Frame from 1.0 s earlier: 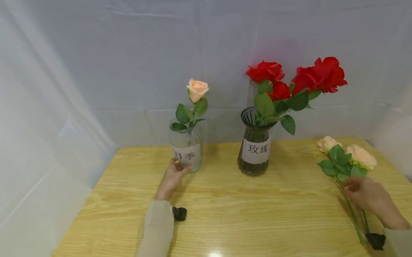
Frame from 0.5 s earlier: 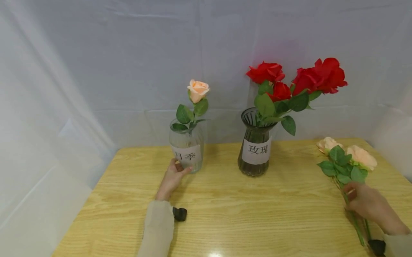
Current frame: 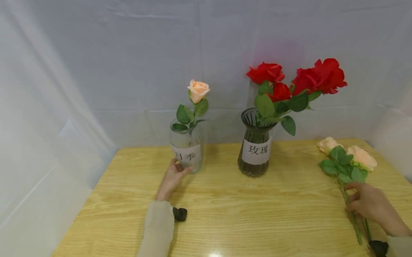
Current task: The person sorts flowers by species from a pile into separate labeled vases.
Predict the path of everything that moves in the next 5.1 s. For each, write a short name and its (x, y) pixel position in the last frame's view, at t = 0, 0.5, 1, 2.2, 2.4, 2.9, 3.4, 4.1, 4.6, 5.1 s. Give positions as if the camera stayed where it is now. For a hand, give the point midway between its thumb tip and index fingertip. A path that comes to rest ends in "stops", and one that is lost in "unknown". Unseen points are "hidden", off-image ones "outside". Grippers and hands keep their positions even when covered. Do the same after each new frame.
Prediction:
peach rose with dark leaves: (337, 171) (340, 161) (343, 158) (340, 155) (344, 154) (357, 158) (347, 154) (354, 145) (346, 141) (341, 142)
right hand: (336, 196) (336, 186) (334, 180) (326, 174) (326, 172) (324, 169) (320, 164) (319, 156) (305, 155) (292, 155)

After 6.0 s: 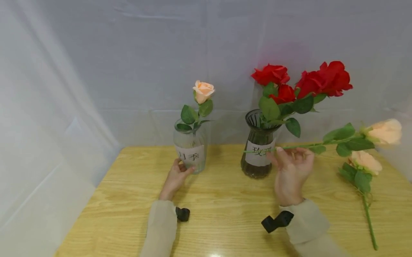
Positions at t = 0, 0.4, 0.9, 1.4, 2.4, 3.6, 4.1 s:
peach rose with dark leaves: (335, 142) (329, 148) (323, 146) (311, 145) (277, 122) (237, 92) (221, 87)
right hand: (278, 148) (277, 146) (262, 145) (250, 144) (224, 127) (201, 117) (195, 119)

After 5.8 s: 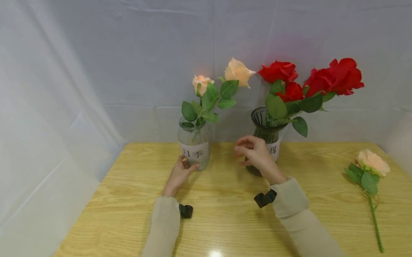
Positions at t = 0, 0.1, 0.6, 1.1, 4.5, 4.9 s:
peach rose with light leaves: (370, 187) (370, 187) (370, 187) (370, 187) hidden (351, 173)
right hand: (230, 145) (232, 147) (246, 156) (264, 160) unknown

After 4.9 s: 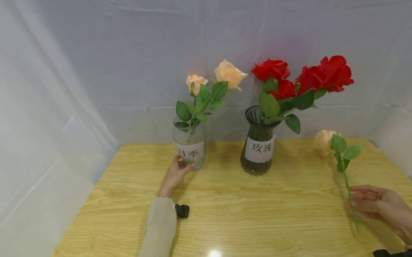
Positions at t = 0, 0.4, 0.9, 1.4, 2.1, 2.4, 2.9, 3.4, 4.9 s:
peach rose with light leaves: (344, 168) (348, 162) (351, 157) (353, 156) (342, 146) (342, 145) (335, 139) (320, 135) (264, 112)
right hand: (338, 193) (336, 187) (331, 180) (323, 171) (307, 161) (304, 157) (291, 150) (275, 144) (219, 121)

